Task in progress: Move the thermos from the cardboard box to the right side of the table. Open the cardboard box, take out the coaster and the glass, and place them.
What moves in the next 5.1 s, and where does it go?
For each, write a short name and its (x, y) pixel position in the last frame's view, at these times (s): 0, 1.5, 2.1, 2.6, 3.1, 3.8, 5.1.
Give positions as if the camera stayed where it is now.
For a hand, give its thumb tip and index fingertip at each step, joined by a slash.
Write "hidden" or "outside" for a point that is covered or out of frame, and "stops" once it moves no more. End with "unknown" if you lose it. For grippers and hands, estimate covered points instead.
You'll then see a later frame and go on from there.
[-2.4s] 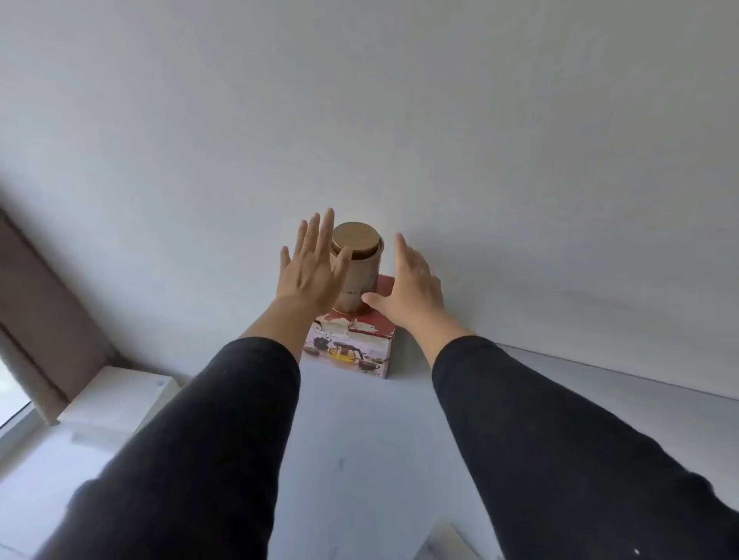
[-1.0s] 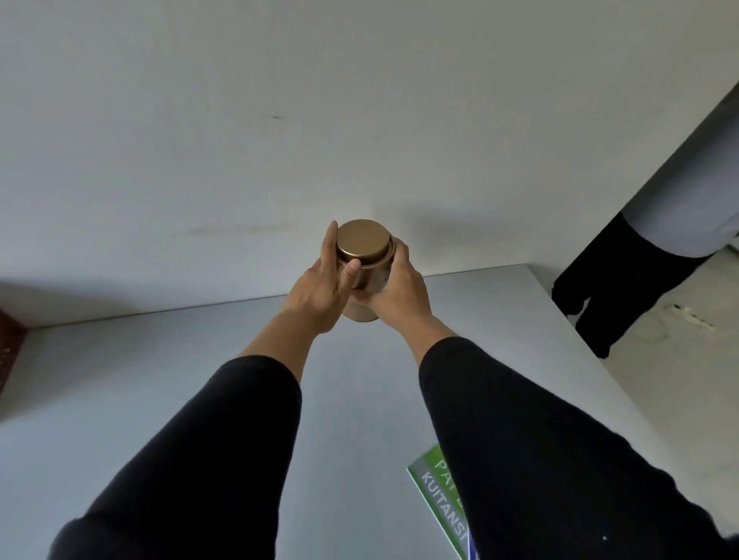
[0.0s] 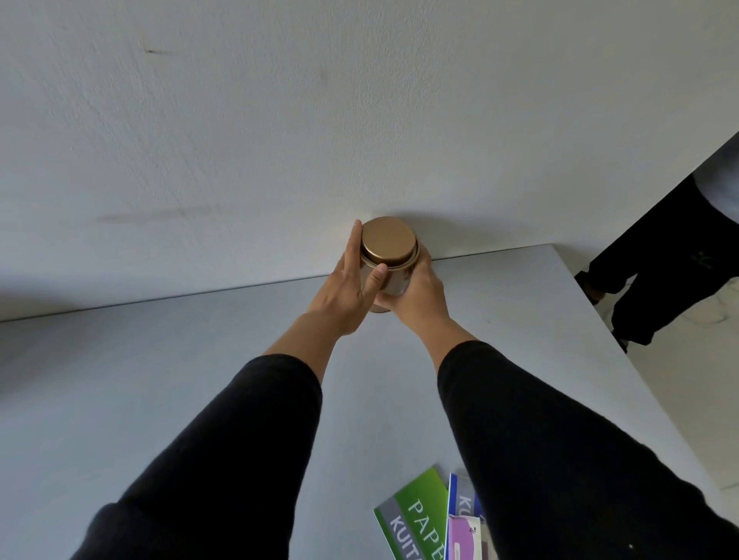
bronze metal thermos: (387, 260) (371, 273) stops
left hand: (386, 264)/(359, 220) outside outside outside outside outside outside
right hand: (371, 293)/(410, 249) outside outside outside outside outside outside

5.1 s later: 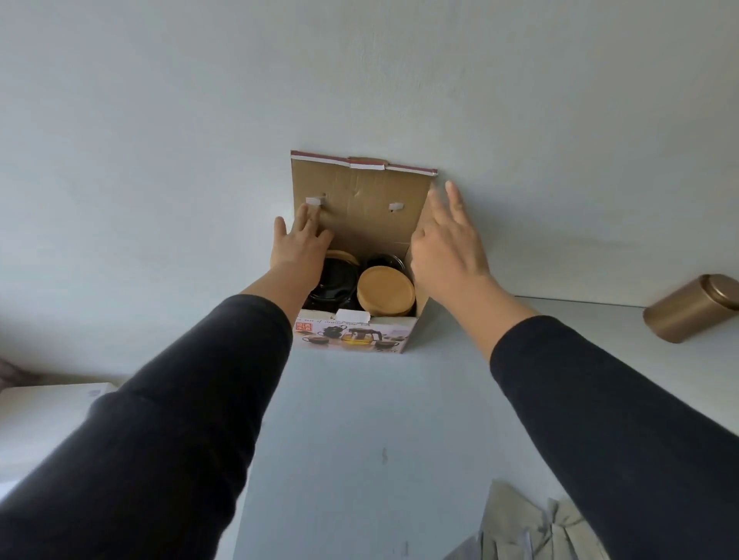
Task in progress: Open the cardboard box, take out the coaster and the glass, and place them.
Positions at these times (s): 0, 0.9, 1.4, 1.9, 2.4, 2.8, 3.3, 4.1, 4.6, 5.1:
striped round bamboo coaster: (341, 257) hidden hidden (354, 246) (396, 222) (509, 297) (536, 314) stops
plain round bamboo coaster: (386, 291) (384, 286) (383, 287) (382, 281) (454, 266) (592, 325) (596, 323) (584, 319) (591, 319) (592, 321)
left hand: (312, 266)/(329, 230) (347, 245)/(347, 237) (350, 250)/(348, 243) (348, 231)/(342, 232) (372, 202)/(373, 207) (485, 295)/(487, 296) (523, 310)/(522, 311) (552, 332)/(513, 297) (561, 325)/(514, 284) (482, 280)/(451, 261)
right hand: (424, 249)/(436, 243) (364, 307)/(384, 262) (367, 312)/(382, 265) (364, 308)/(382, 260) (432, 295)/(459, 243) (571, 346)/(595, 301) (587, 340)/(596, 302) (577, 337)/(580, 298) (581, 334)/(588, 292) (548, 301)/(552, 267)

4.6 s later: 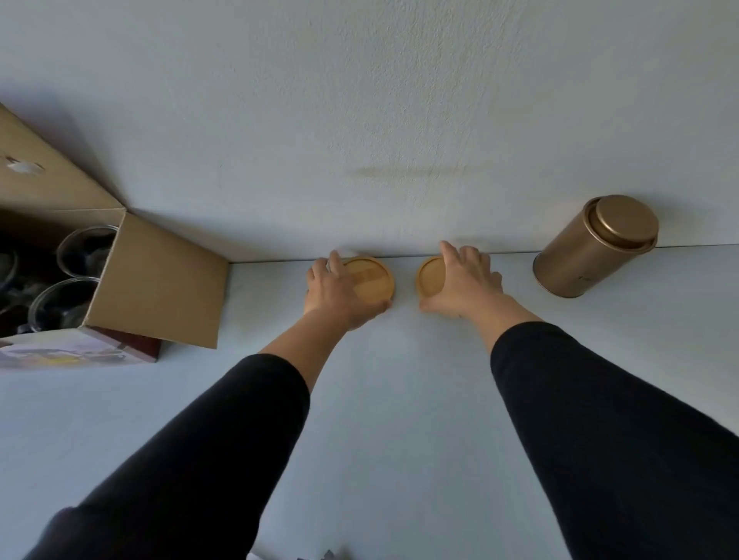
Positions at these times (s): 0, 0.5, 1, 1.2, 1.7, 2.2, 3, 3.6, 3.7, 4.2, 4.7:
glass cup with black handle: (63, 306) (63, 306) (63, 306) (63, 306) (69, 312) (29, 300) (207, 378) (367, 360) stops
glass cup with black handle: (88, 252) (88, 252) (88, 252) (88, 252) (87, 258) (51, 231) (345, 320) (458, 349) stops
left hand: (389, 297)/(331, 246) (144, 263)/(123, 235) outside (2, 277)/(12, 270) (56, 281)/(52, 285) (4, 262)/(5, 265) (168, 327)/(171, 315) (338, 328)/(330, 324) (345, 329)/(337, 324) (362, 320)/(349, 308) (89, 275)/(102, 272)
right hand: (422, 306)/(442, 243) (254, 286)/(284, 223) (32, 285)/(54, 272) (63, 263)/(75, 256) (97, 254)/(101, 243) (59, 232)/(55, 224) (362, 346)/(359, 333) (487, 369)/(471, 361) (488, 368)/(474, 362) (477, 365)/(459, 339) (257, 312)/(261, 313)

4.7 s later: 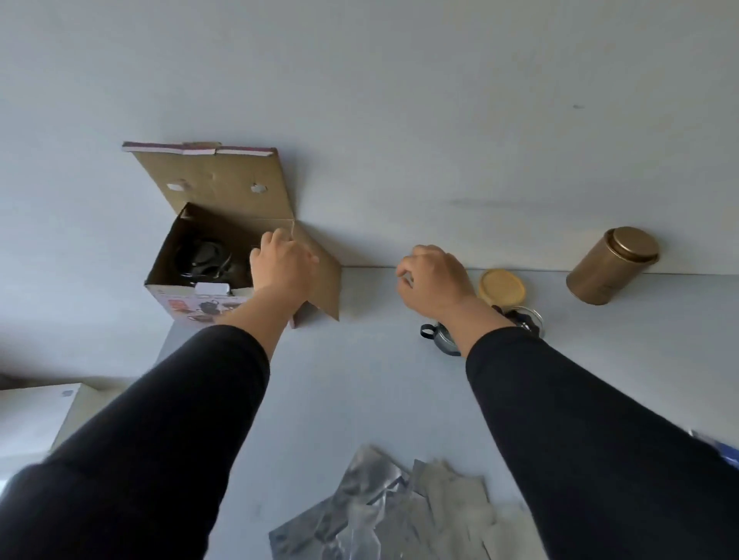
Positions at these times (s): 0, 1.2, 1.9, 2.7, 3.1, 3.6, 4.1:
glass cup with black handle: hidden (268, 261) (240, 226) (421, 364) (465, 389) (470, 382) (468, 379)
glass cup with black handle: hidden (259, 285) (256, 242) (519, 382) (542, 396) (536, 385) (534, 384)
left hand: (308, 249)/(302, 251) (252, 246)/(252, 247) (216, 209)/(221, 209) (396, 338)/(388, 339) (438, 364)/(433, 365) (449, 357)/(439, 360) (456, 346)/(442, 361)
right hand: (407, 274)/(403, 279) (270, 262)/(277, 270) (275, 214)/(285, 222) (551, 373)/(553, 362) (567, 387)/(575, 382) (562, 381)/(569, 379) (564, 354)/(575, 358)

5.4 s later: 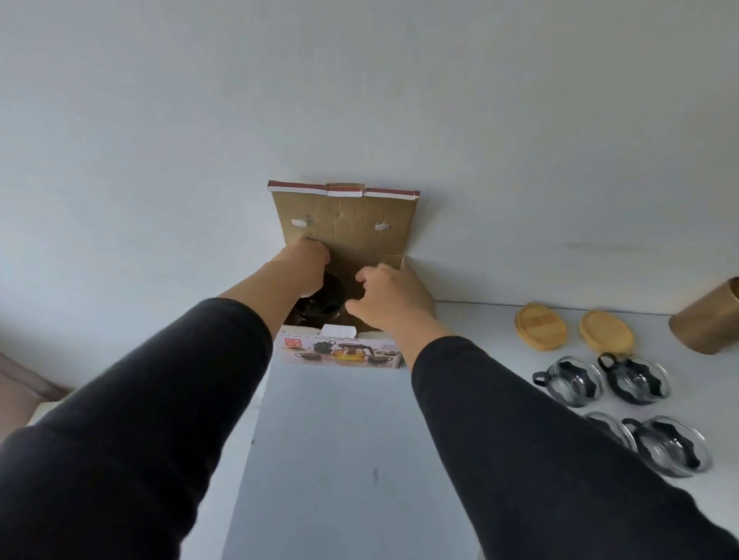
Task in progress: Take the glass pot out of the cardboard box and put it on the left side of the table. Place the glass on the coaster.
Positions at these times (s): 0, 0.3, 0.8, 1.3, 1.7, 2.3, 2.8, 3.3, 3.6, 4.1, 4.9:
glass pot with black lid: (321, 298) (319, 296) (314, 296) (332, 280) (371, 273) (519, 300) (491, 337) (484, 344) stops
left hand: (319, 270)/(324, 260) (304, 270)/(312, 261) (298, 266)/(303, 266) (302, 247)/(314, 238) (347, 213)/(350, 211) (504, 244)/(483, 267) (472, 301)/(465, 313) (468, 309)/(461, 317) (468, 314)/(463, 315) (466, 299)/(458, 312) (622, 337)/(605, 321)
right hand: (349, 295)/(356, 270) (318, 317)/(344, 268) (304, 321)/(334, 266) (318, 297)/(347, 241) (355, 282)/(387, 226) (526, 310)/(548, 245) (492, 351)/(514, 301) (484, 359)/(506, 308) (481, 367)/(504, 315) (515, 366)/(542, 301) (662, 394)/(658, 344)

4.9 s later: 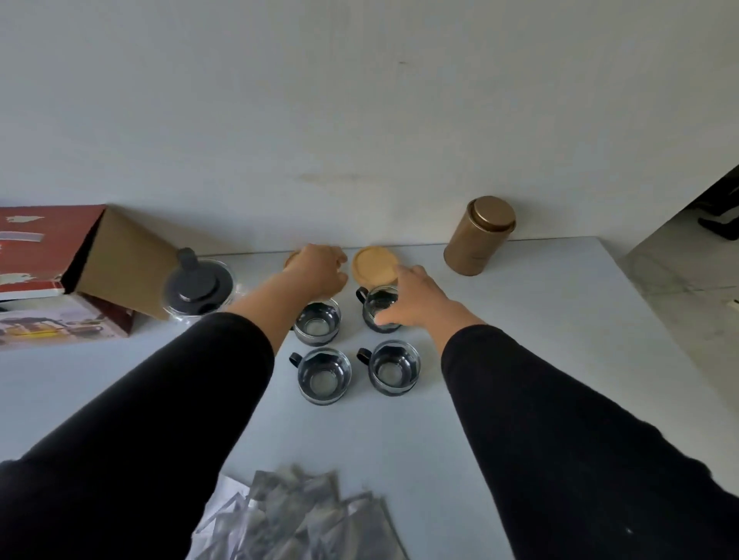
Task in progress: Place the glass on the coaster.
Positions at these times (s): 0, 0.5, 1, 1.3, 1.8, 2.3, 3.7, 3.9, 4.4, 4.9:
plain round bamboo coaster: (375, 266) (375, 266) (375, 266) (381, 265) (384, 270) (386, 305) (381, 324) stops
glass cup with black handle: (382, 308) (386, 308) (438, 306) (444, 306) (440, 306) (439, 306) (388, 310) (388, 310) (389, 316) (389, 316)
left hand: (344, 270)/(343, 256) (370, 293)/(367, 284) (405, 270)/(395, 262) (404, 281)/(367, 243) (400, 288)/(372, 242) (405, 333)/(378, 284) (347, 302)/(340, 288) (349, 302)/(340, 290) (353, 338)/(346, 295) (327, 389)/(328, 315)
right hand: (378, 321)/(393, 272) (377, 326)/(393, 289) (428, 324)/(445, 289) (428, 308)/(447, 261) (432, 324)/(438, 281) (430, 323)/(443, 291) (377, 329)/(391, 291) (374, 321)/(399, 274) (377, 386)/(404, 331) (378, 388)/(406, 342)

